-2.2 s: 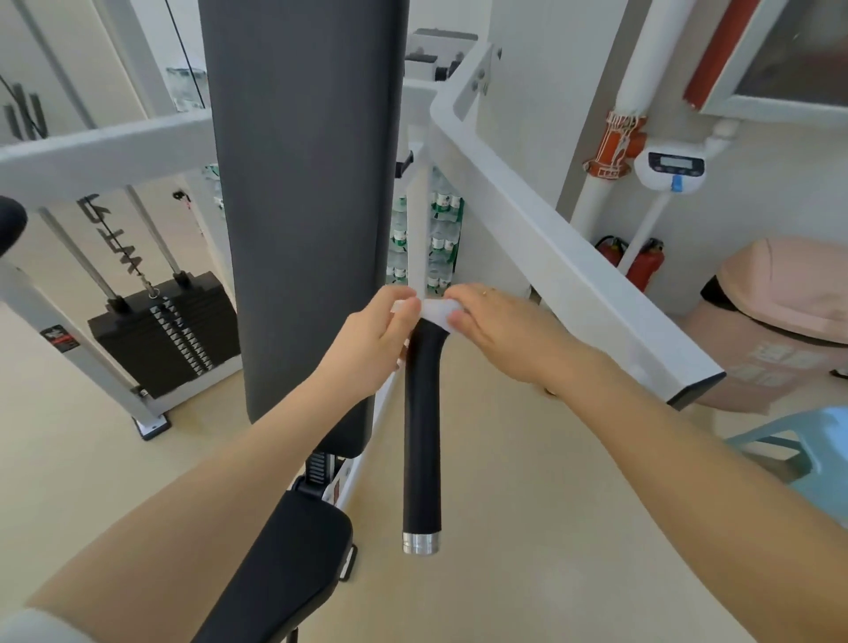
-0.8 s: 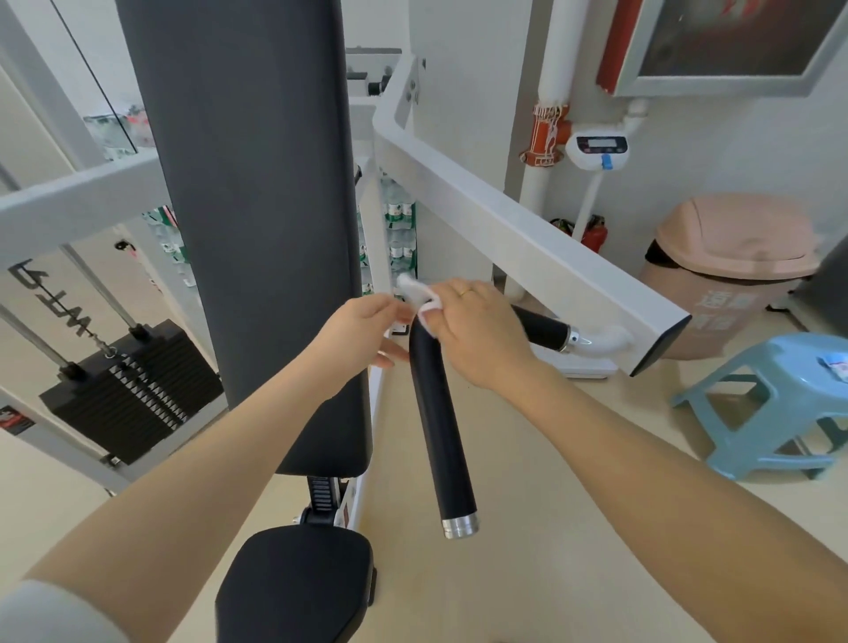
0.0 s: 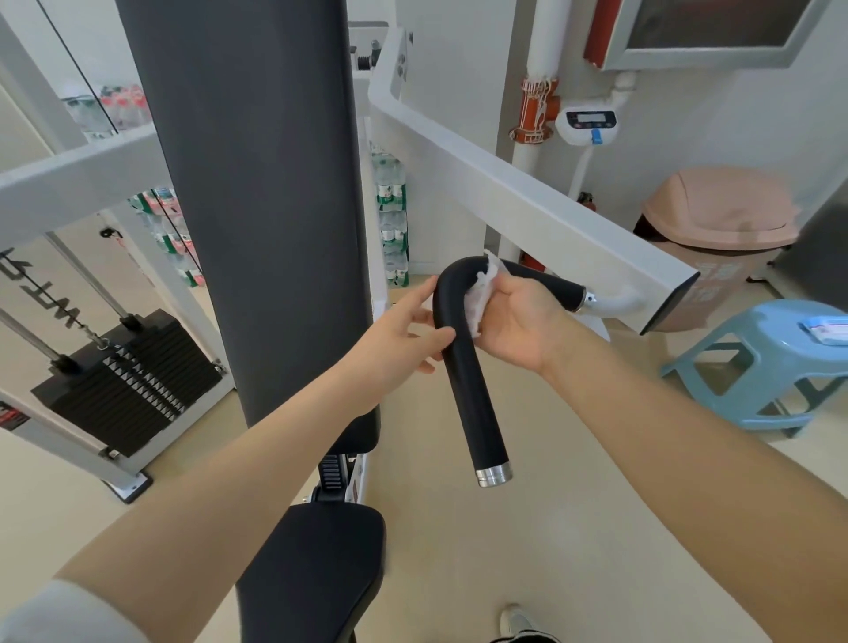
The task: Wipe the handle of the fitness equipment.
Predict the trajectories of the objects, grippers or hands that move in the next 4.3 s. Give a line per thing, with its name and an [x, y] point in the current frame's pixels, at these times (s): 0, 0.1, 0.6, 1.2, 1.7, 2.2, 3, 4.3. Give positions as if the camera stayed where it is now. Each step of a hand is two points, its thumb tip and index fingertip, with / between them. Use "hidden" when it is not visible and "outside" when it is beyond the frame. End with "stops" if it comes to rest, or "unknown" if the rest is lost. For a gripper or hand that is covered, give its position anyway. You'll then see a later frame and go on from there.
white wet wipe: [480, 294] [480, 320] [506, 432] [467, 443] [442, 324] [453, 272] [448, 270] outside
left hand: [456, 325]/[446, 269] [460, 330]/[447, 269] [458, 328]/[440, 271] [424, 313]/[443, 283] [419, 307]/[441, 297] [421, 306]/[416, 279] [455, 310]/[437, 268] outside
right hand: [483, 269]/[444, 274] [469, 300]/[437, 299] [483, 430]/[475, 456] [482, 457]/[449, 411] [468, 333]/[434, 308] [481, 277]/[445, 247] [479, 273]/[462, 254] outside

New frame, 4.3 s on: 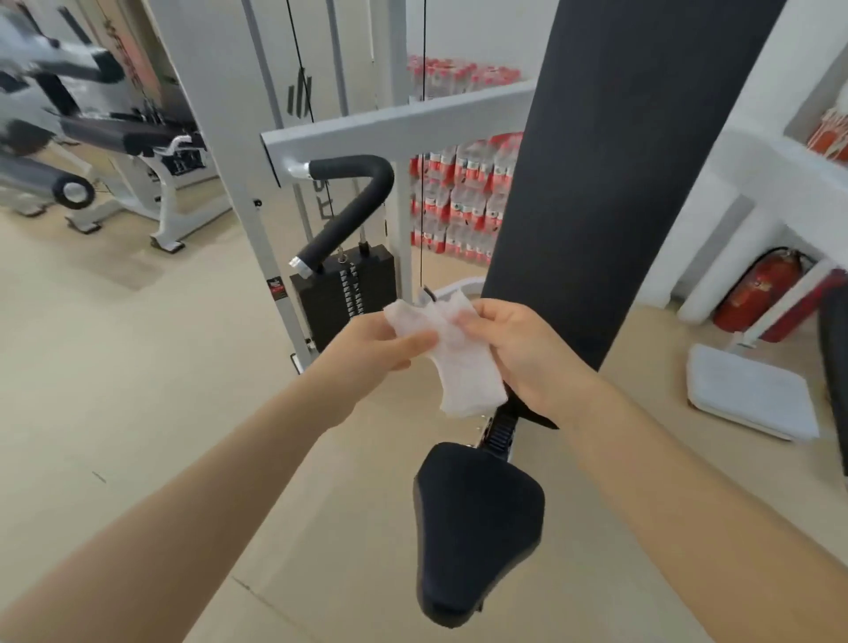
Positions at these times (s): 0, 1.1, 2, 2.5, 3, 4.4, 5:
white wet wipe: [454, 350] [312, 165] [328, 173] [321, 164] [374, 177] [368, 205] [338, 225]
left hand: [434, 331]/[442, 327] [307, 165]/[321, 156] [314, 168]/[321, 164] [313, 172]/[312, 163] [305, 164]/[316, 167] [356, 181]/[384, 150] [350, 178]/[382, 146]
right hand: [456, 312]/[437, 323] [318, 167]/[317, 165] [321, 190]/[331, 174] [311, 156]/[340, 153] [371, 166]/[383, 169] [377, 193]/[372, 203] [333, 223]/[345, 227]

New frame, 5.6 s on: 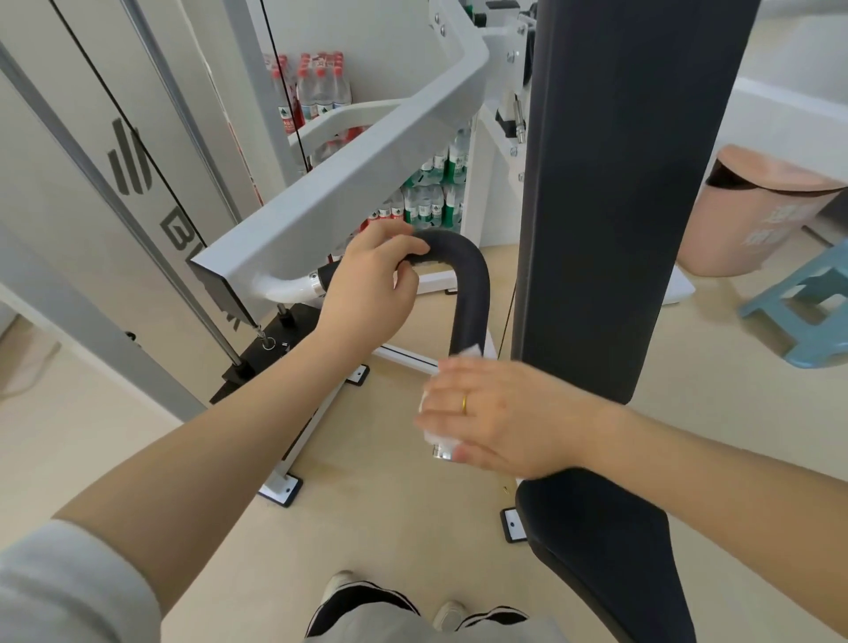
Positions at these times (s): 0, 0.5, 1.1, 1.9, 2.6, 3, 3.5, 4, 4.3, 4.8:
white wet wipe: [444, 395] [485, 297] [483, 389] [480, 362] [457, 292] [356, 265] [322, 284] [470, 268] [468, 356] [440, 386]
left hand: [397, 260]/[419, 245] [445, 281]/[462, 270] [469, 348]/[470, 279] [464, 349]/[470, 286] [384, 268]/[418, 246] [339, 293]/[338, 264] [337, 297]/[297, 276] [383, 275]/[423, 216] [393, 262]/[441, 218] [401, 295]/[428, 242]
right hand: [443, 434]/[427, 413] [508, 311]/[492, 283] [476, 374]/[456, 371] [471, 347]/[469, 332] [468, 311]/[456, 276] [374, 260]/[348, 241] [329, 280]/[323, 267] [457, 272]/[455, 272] [449, 344]/[445, 370] [433, 392]/[437, 385]

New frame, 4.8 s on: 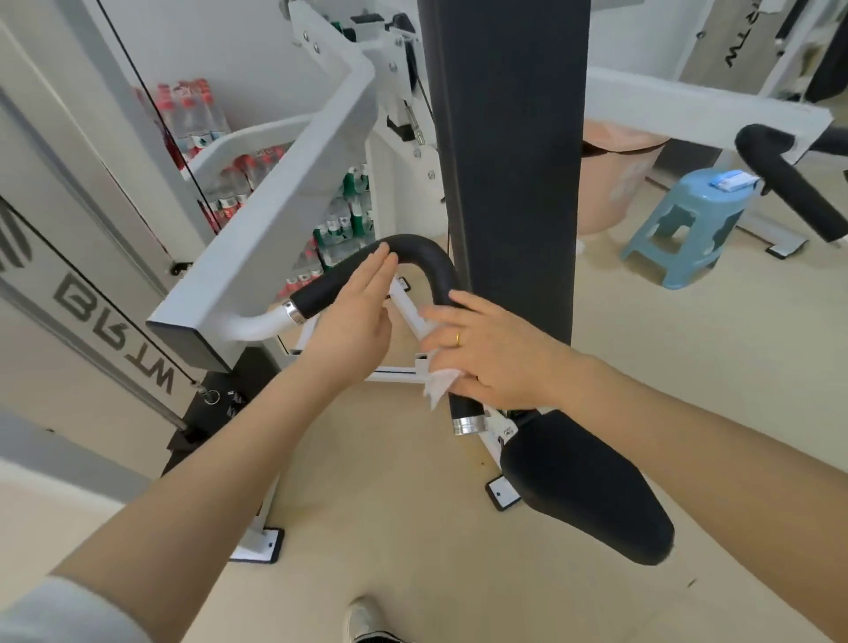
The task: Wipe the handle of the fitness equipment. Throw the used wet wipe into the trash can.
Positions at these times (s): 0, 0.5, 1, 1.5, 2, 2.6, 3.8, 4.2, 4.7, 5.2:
white wet wipe: [440, 375] [454, 285] [524, 403] outside outside outside [706, 55] [651, 95] [623, 134] [630, 135]
pink trash can swing lid: [620, 137] [620, 137] [620, 137] [620, 137] [620, 137] [620, 137] [620, 137] [620, 137] [629, 103] [634, 107]
left hand: [380, 303]/[392, 248] [458, 381]/[451, 334] [465, 376]/[439, 323] outside/[828, 354] outside outside [708, 54]/[701, 66] [638, 96]/[638, 97] [611, 127]/[611, 130] [625, 81]/[624, 84]
right hand: [439, 381]/[434, 376] [450, 298]/[438, 270] [526, 378]/[504, 390] outside/[814, 330] outside outside [700, 63]/[698, 60] [654, 100]/[650, 100] [628, 139]/[625, 141] [645, 94]/[640, 99]

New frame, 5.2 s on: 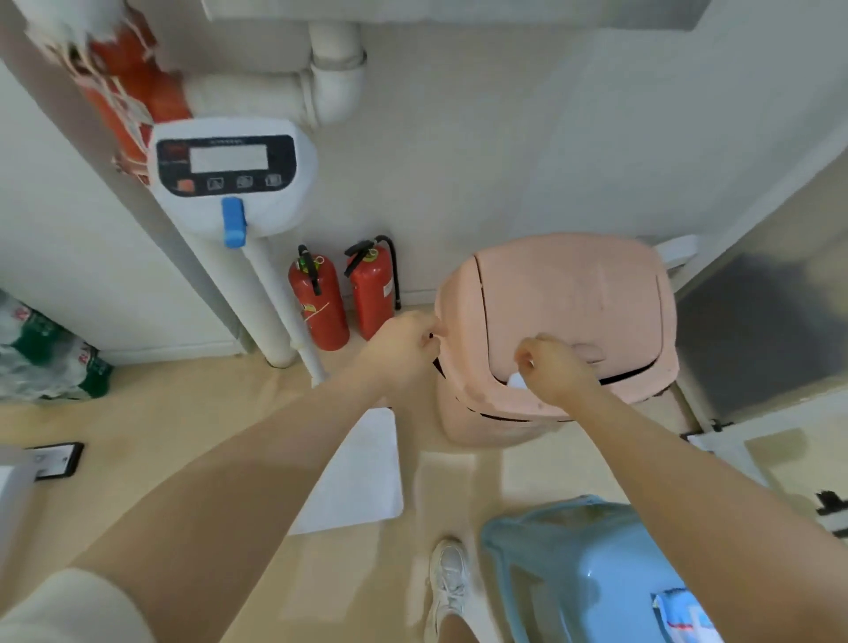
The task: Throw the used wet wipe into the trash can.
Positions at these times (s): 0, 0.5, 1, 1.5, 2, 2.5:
left hand: [430, 337]/[445, 330] [375, 528]/[416, 491] [481, 384]/[502, 366] [494, 357]/[505, 339] [501, 342]/[518, 314] [501, 357]/[517, 327]
right hand: [530, 360]/[518, 361] [566, 513]/[543, 484] [562, 424]/[545, 400] [520, 387]/[517, 391] [513, 381]/[515, 389] [516, 379]/[524, 385]

